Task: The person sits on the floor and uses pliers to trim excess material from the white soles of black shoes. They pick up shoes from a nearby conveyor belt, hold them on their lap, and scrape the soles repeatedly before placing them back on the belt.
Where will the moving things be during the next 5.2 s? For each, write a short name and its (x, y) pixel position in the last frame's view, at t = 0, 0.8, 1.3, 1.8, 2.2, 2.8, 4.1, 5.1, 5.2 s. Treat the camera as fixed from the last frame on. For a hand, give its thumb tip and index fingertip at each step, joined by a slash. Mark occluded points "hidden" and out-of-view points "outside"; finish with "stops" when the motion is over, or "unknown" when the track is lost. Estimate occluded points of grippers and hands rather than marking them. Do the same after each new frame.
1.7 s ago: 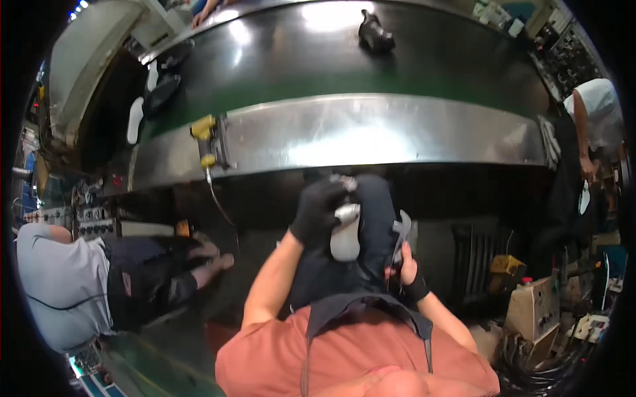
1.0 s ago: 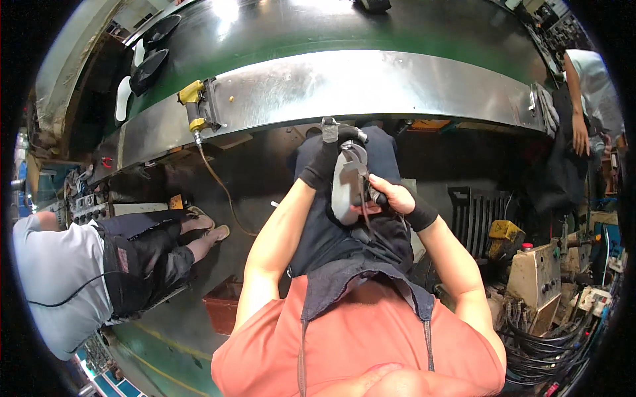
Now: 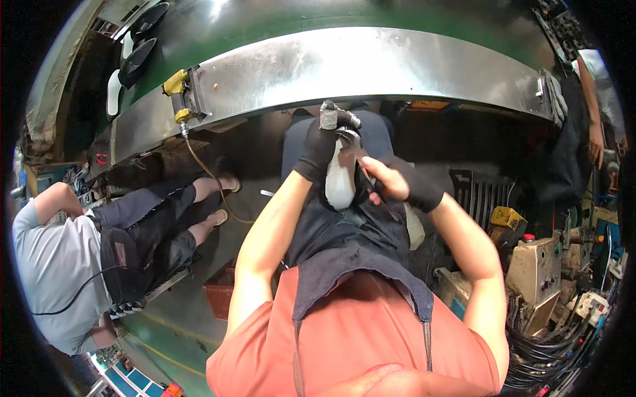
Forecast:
metal lasting pliers: (358, 167) (348, 177) (377, 269) (356, 148) (369, 145) (361, 161) (364, 210) (385, 190) (375, 193)
black shoe with white sole: (341, 173) (330, 162) (348, 221) (347, 171) (352, 171) (352, 161) (354, 169) (363, 161) (368, 160)
left hand: (331, 104)/(357, 123) (301, 131)/(340, 142) (318, 188)/(334, 177) (333, 151)/(323, 147) (358, 190)/(325, 165) (353, 176)/(324, 153) (346, 196)/(342, 190) (354, 192)/(339, 170) (365, 203)/(340, 173)
right hand: (365, 159)/(367, 184) (346, 195)/(348, 201) (381, 258)/(372, 246) (362, 145)/(358, 170) (377, 155)/(383, 169) (370, 167)/(387, 161) (368, 223)/(382, 219) (395, 197)/(405, 205) (388, 201)/(400, 199)

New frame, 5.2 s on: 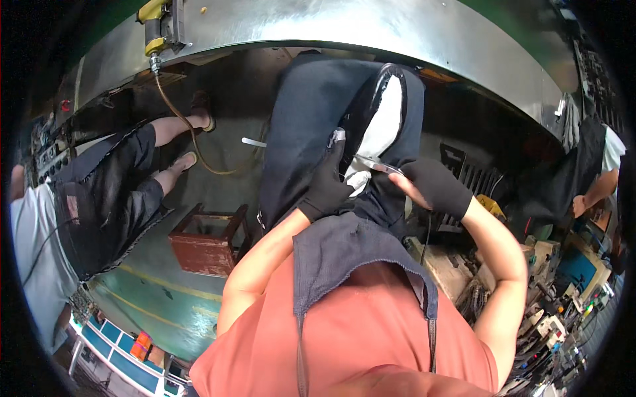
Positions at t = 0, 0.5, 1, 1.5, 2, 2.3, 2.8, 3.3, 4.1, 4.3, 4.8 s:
metal lasting pliers: (380, 167) (355, 143) (324, 213) (370, 145) (372, 145) (383, 144) (315, 193) (349, 166) (393, 167) (387, 161) (394, 155)
black shoe with white sole: (377, 126) (341, 113) (354, 115) (358, 119) (359, 124) (360, 121) (361, 115) (356, 119) (329, 113) outside outside
left hand: (364, 174)/(340, 134) (339, 141)/(312, 114) (335, 120)/(333, 107) (331, 118)/(339, 118) (324, 115)/(342, 116) (357, 122)/(337, 99) (359, 163)/(334, 110) (355, 164)/(327, 103) (347, 127)/(339, 88) outside (402, 66)/(404, 63)
right hand: (394, 180)/(406, 179) (371, 151)/(388, 141) (350, 218)/(373, 204) (381, 143)/(369, 165) (381, 160)/(392, 167) (401, 161)/(411, 160) (337, 208)/(358, 184) (362, 181)/(382, 170) (393, 178)/(379, 192) (390, 169)/(377, 184) (396, 163)/(380, 169)

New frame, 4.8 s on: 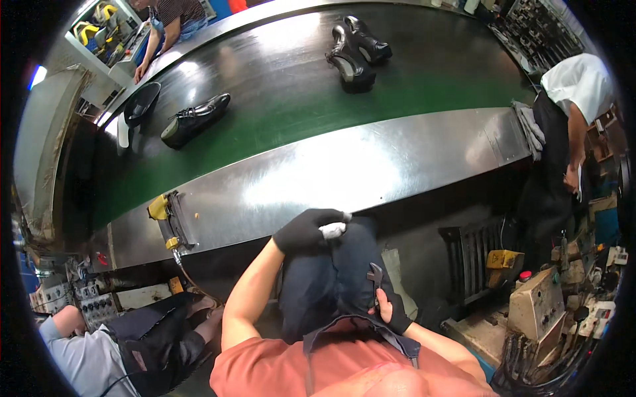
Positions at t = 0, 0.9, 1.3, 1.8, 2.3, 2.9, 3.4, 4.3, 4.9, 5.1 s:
metal lasting pliers: (377, 283) (372, 282) (370, 282) (371, 281) (376, 278) (351, 291) (332, 295) (338, 319) (386, 345) (384, 336)
black shoe with white sole: (196, 120) (188, 125) (214, 116) (199, 115) (257, 206) (319, 285) (321, 289) (315, 302) (339, 323) (339, 318)
left hand: (343, 231)/(348, 222) (173, 125)/(162, 126) (213, 134)/(202, 131) (214, 130)/(190, 137) (204, 225)/(200, 204) (312, 247)/(316, 240) (286, 245)/(321, 248) (279, 282)/(305, 272) (310, 294)/(326, 289) (305, 286)/(321, 282)
right hand: (378, 291)/(371, 297) (382, 272)/(378, 285) (376, 283)/(371, 292) (378, 287)/(373, 294) (377, 286)/(367, 293) (357, 305)/(355, 314) (337, 293)/(332, 303) (341, 323)/(343, 317) (371, 325)/(364, 317) (367, 323)/(360, 313)

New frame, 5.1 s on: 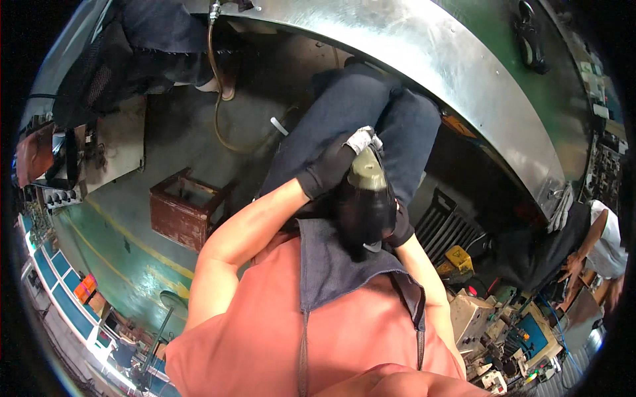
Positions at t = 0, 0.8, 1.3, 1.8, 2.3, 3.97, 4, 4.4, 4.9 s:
metal lasting pliers: (374, 246) (367, 226) (386, 184) (404, 141) (402, 149) (367, 177) (366, 178) (415, 202) (397, 192)
black shoe with white sole: (367, 197) (359, 177) (366, 192) (378, 152) (371, 149) (379, 145) (380, 145) (344, 168) (391, 149)
left hand: (364, 135)/(378, 144) (351, 122)/(371, 127) (356, 127)/(369, 141) (388, 138)/(376, 102) (372, 164)/(353, 124) (356, 173)/(353, 158) (358, 176)/(353, 158) (297, 190)/(305, 143) (365, 168)/(362, 138)
right hand: (366, 220)/(367, 205) (364, 234)/(377, 224) (371, 221)/(369, 205) (408, 149)/(389, 172) (405, 164)/(407, 179) (379, 201)/(384, 204) (376, 200)/(382, 200) (415, 222)/(411, 235) (401, 210)/(401, 218)

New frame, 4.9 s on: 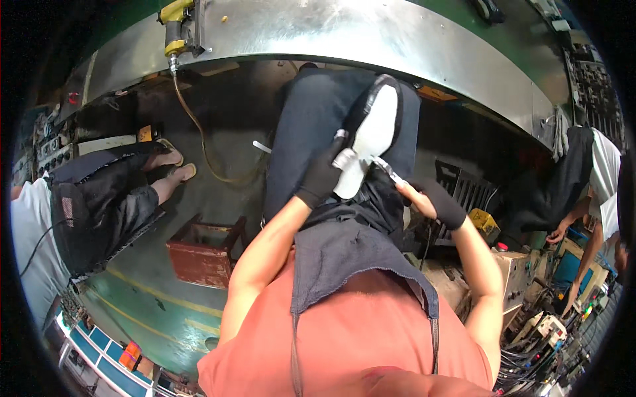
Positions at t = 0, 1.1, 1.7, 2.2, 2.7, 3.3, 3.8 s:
metal lasting pliers: (390, 172) (371, 159) (314, 191) (345, 169) (318, 207) (363, 173) (362, 204)
black shoe with white sole: (371, 134) (356, 130) (363, 123) (368, 125) (370, 127) (377, 135) (375, 129)
left hand: (353, 160)/(342, 134) (324, 114)/(350, 118) (341, 130)/(344, 123) (360, 134)/(342, 108) (370, 166)/(340, 117) (376, 168)/(350, 119) (376, 169)/(348, 121)
right hand: (398, 187)/(402, 195) (380, 169)/(388, 180) (344, 198)/(357, 185) (370, 191)/(388, 184) (349, 204)/(366, 186) (384, 183)/(403, 178) (383, 203)/(396, 191)

